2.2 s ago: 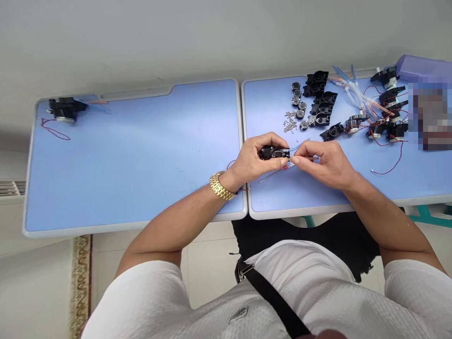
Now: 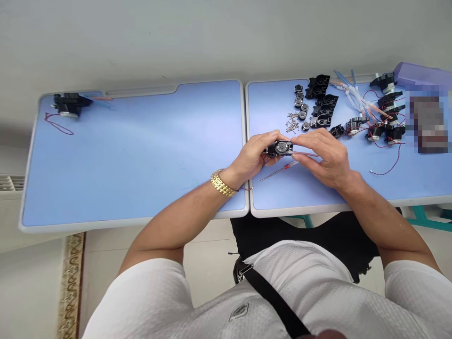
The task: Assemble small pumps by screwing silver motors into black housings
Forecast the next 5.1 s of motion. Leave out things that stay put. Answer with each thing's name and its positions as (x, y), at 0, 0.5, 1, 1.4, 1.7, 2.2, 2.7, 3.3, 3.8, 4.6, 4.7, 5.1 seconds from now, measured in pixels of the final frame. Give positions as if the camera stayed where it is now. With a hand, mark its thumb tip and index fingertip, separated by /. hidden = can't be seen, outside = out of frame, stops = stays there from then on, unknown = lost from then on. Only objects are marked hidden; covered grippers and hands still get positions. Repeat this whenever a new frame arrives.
black pump assembly with blue and orange tubes: (280, 148) (285, 148) (260, 127) (259, 125) (257, 122) (261, 127) (265, 129) (275, 142) (274, 140) (274, 138) (273, 138) (277, 140)
small screwdriver with clear and red handle: (284, 169) (284, 169) (284, 169) (285, 169) (284, 166) (294, 126) (328, 88) (322, 98) (325, 101) (323, 103) (322, 105) (324, 115)
left hand: (287, 129)/(288, 147) (290, 144)/(293, 146) (260, 111)/(262, 122) (263, 108)/(261, 120) (259, 107)/(256, 120) (269, 120)/(265, 118) (279, 136)/(272, 125) (287, 152)/(290, 133) (287, 149)/(284, 133) (286, 147)/(287, 131) (285, 146)/(284, 130) (288, 150)/(282, 135)
right hand: (291, 157)/(287, 142) (292, 155)/(288, 142) (312, 136)/(306, 140) (291, 166)/(289, 166) (290, 163)/(290, 165) (303, 128)/(291, 112) (339, 97)/(317, 88) (328, 101)/(316, 102) (333, 97)/(321, 104) (331, 100)/(320, 105) (327, 101)/(320, 101) (310, 125)/(306, 106)

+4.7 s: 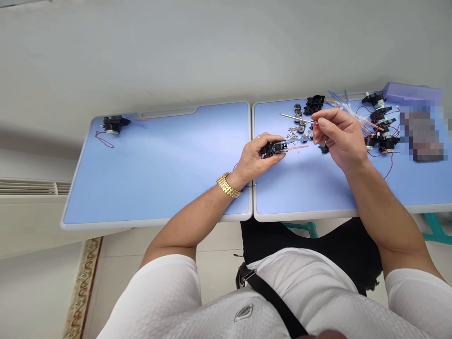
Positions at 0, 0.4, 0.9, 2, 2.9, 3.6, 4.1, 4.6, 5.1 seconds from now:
black pump assembly with blue and orange tubes: (275, 149) (278, 150) (281, 152) (281, 154) (284, 152) (287, 171) stops
small screwdriver with clear and red handle: (311, 121) (313, 130) (297, 154) (301, 153) (301, 155) (317, 125) (326, 124) (324, 129) (320, 133)
left hand: (285, 156)/(284, 141) (288, 159)/(282, 146) (291, 162)/(287, 147) (290, 162)/(291, 149) (292, 164)/(292, 149) (292, 182)/(299, 170) (294, 178)/(297, 166) stops
right hand: (316, 118)/(313, 118) (304, 137)/(301, 122) (287, 157)/(285, 145) (288, 156)/(287, 148) (286, 158)/(288, 147) (312, 125)/(317, 131) (320, 117)/(325, 120) (309, 127)/(315, 134) (312, 134)/(313, 137)

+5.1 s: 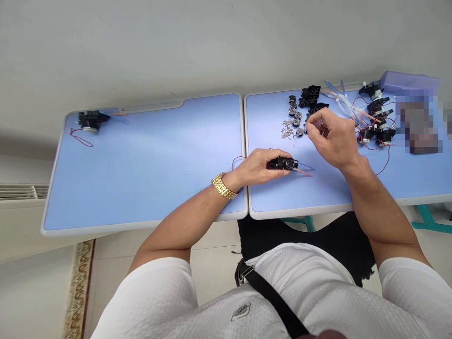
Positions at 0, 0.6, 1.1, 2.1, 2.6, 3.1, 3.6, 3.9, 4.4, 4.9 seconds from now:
left hand: (289, 173)/(292, 162) (289, 172)/(292, 159) (286, 164)/(290, 150) stops
right hand: (308, 127)/(309, 130) (309, 121)/(313, 127) (319, 109)/(320, 123) (307, 115)/(315, 128) (309, 113)/(316, 127) (307, 115)/(314, 128) (307, 116)/(314, 128) (307, 121)/(313, 131) (309, 121)/(313, 132) (311, 126)/(312, 134)

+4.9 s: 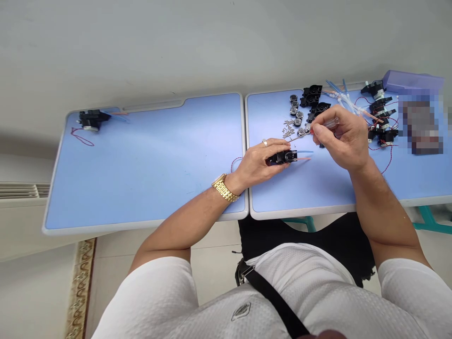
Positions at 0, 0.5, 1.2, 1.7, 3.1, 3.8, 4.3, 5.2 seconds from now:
small screwdriver with clear and red handle: (312, 132) (314, 130) (315, 139) (313, 139) (313, 139) (310, 144) (309, 143) (311, 140)
left hand: (288, 163)/(293, 149) (287, 163)/(291, 150) (286, 159)/(285, 147) stops
right hand: (313, 127)/(313, 135) (313, 122)/(315, 131) (316, 130)/(320, 142) (311, 130)/(315, 140) (316, 131)/(316, 139) (307, 138)/(309, 147) (301, 138)/(314, 145) (314, 140)/(310, 142)

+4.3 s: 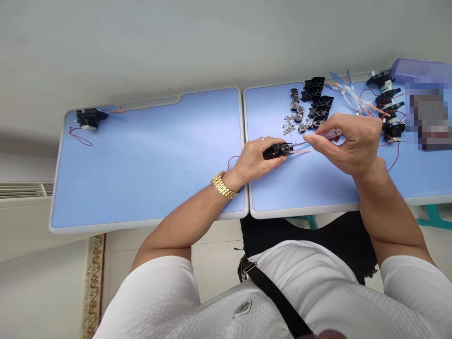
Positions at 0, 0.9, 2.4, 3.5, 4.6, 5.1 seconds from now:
right hand: (302, 135)/(316, 142) (316, 137)/(312, 139) (314, 135)/(312, 134) (316, 126)/(309, 128) (302, 134)/(318, 138) (309, 131)/(311, 134)

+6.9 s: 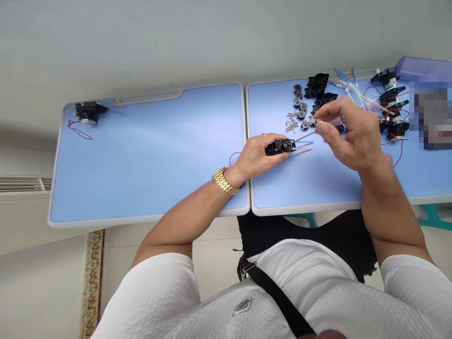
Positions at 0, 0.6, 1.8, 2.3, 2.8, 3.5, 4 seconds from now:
right hand: (316, 125)/(313, 122) (314, 126)/(318, 129) (307, 131)/(324, 132) (315, 125)/(315, 128) (319, 123)/(319, 133) (314, 127)/(314, 127) (309, 128)/(322, 131)

